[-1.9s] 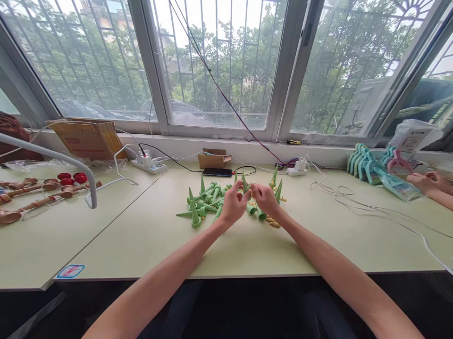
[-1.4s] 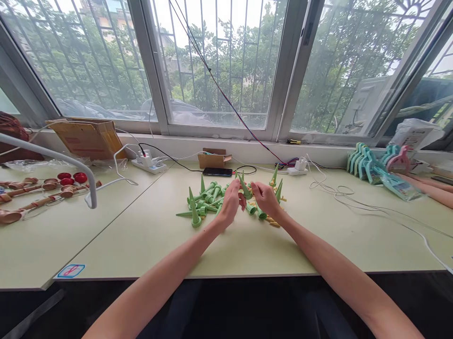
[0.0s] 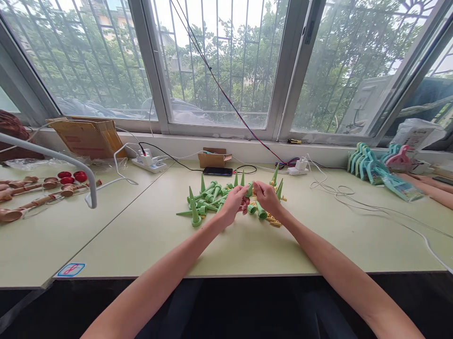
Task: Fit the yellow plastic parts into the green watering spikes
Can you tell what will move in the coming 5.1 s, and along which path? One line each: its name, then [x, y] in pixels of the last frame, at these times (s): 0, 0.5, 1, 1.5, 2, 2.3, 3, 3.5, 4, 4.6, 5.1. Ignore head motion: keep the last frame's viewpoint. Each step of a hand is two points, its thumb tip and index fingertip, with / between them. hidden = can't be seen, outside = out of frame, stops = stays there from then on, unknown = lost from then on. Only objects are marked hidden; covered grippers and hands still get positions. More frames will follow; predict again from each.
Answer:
green watering spike: [248, 191] [252, 191] [256, 196] [255, 198] [254, 199] [253, 200] [249, 200] [248, 199] [246, 189] stops
left hand: [251, 184]/[246, 193] [252, 185]/[248, 193] [252, 187]/[246, 192] [254, 189]/[246, 190] [253, 188]/[246, 190] [252, 189]/[246, 191] [249, 190]/[245, 192] [249, 190]/[245, 192] [249, 191]/[246, 192] [253, 191]/[249, 187] [256, 193]/[248, 190]

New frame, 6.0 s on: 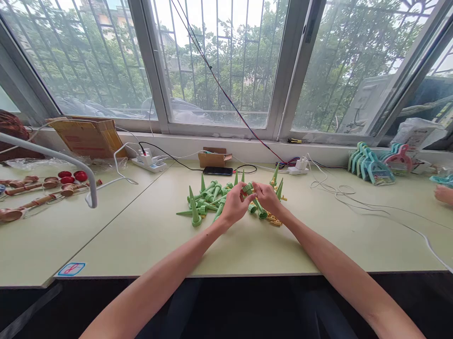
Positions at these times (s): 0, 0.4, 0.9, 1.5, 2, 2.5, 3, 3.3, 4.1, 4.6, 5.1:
green watering spike: [248, 189] [248, 189] [248, 190] [248, 190] [248, 190] [248, 190] [251, 190] [257, 194] [248, 190] stops
left hand: [256, 194]/[249, 190] [256, 195]/[249, 189] [256, 195]/[249, 189] [256, 195]/[249, 190] [256, 195]/[249, 190] [255, 196]/[249, 190] [252, 190]/[251, 184] [254, 200]/[260, 192] [255, 193]/[250, 197] stops

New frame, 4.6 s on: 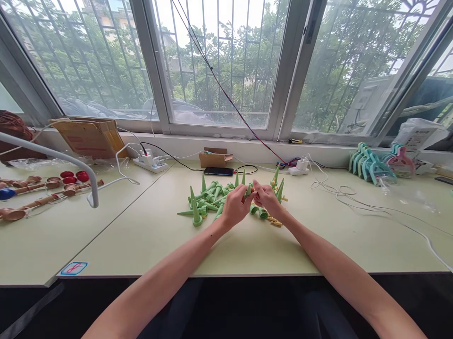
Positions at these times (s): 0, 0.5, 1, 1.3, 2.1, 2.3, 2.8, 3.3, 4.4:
green watering spike: [248, 190] [248, 190] [249, 192] [248, 194] [247, 196] [247, 196] [247, 195] [256, 206] [257, 209]
left hand: [254, 193]/[252, 197] [253, 193]/[251, 198] [254, 193]/[255, 194] [256, 194]/[258, 191] [256, 194]/[258, 194] [255, 194]/[258, 194] [255, 193]/[258, 193] [263, 209]/[261, 215] [261, 216]/[258, 222]

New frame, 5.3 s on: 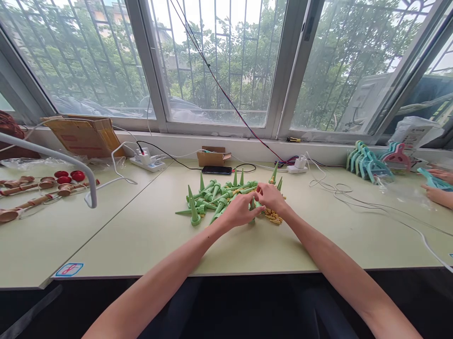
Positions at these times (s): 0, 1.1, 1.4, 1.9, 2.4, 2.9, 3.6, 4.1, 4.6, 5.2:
small yellow plastic part: hidden hidden hidden [255, 191] [254, 193] [253, 193] [251, 190] [249, 189] stops
left hand: [263, 208]/[259, 205] [266, 200]/[261, 202] [265, 199]/[261, 201] [252, 186]/[255, 198] [251, 197]/[257, 199] [249, 198]/[255, 200] [249, 199]/[255, 200] [248, 199]/[253, 199] [250, 197]/[252, 198] [249, 187]/[246, 190]
right hand: [257, 193]/[257, 194] [257, 196]/[258, 199] [256, 196]/[258, 199] [257, 191]/[257, 195] [254, 191]/[255, 195] [253, 191]/[255, 195] [252, 188]/[252, 193] [249, 186]/[251, 193] [248, 185]/[250, 192] [248, 187]/[247, 193]

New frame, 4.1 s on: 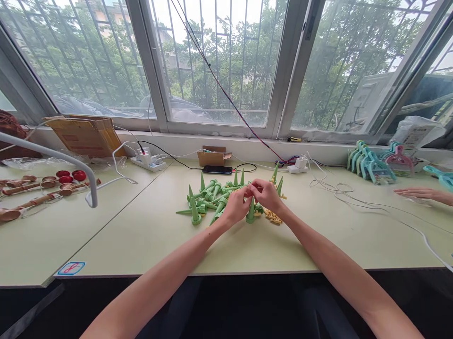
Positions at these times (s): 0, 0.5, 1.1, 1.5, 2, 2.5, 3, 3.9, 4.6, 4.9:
left hand: [249, 199]/[254, 199] [250, 196]/[252, 198] [250, 187]/[247, 190] [242, 179]/[251, 191] [261, 194]/[258, 194] [262, 196]/[258, 197] [252, 188]/[247, 197] [243, 182]/[242, 192] [238, 179]/[238, 188] [235, 178]/[237, 186]

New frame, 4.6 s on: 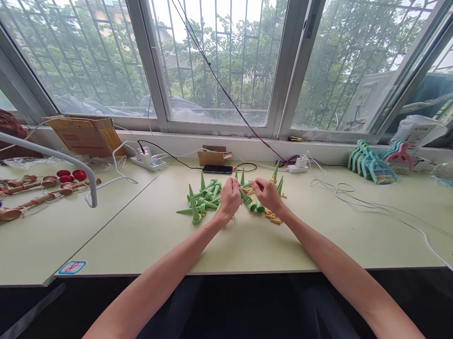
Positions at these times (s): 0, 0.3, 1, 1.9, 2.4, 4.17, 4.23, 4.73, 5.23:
right hand: [252, 182]/[258, 192] [251, 183]/[258, 193] [249, 184]/[252, 194] [248, 184]/[252, 194] [246, 187]/[249, 195] [245, 189]/[252, 199] stops

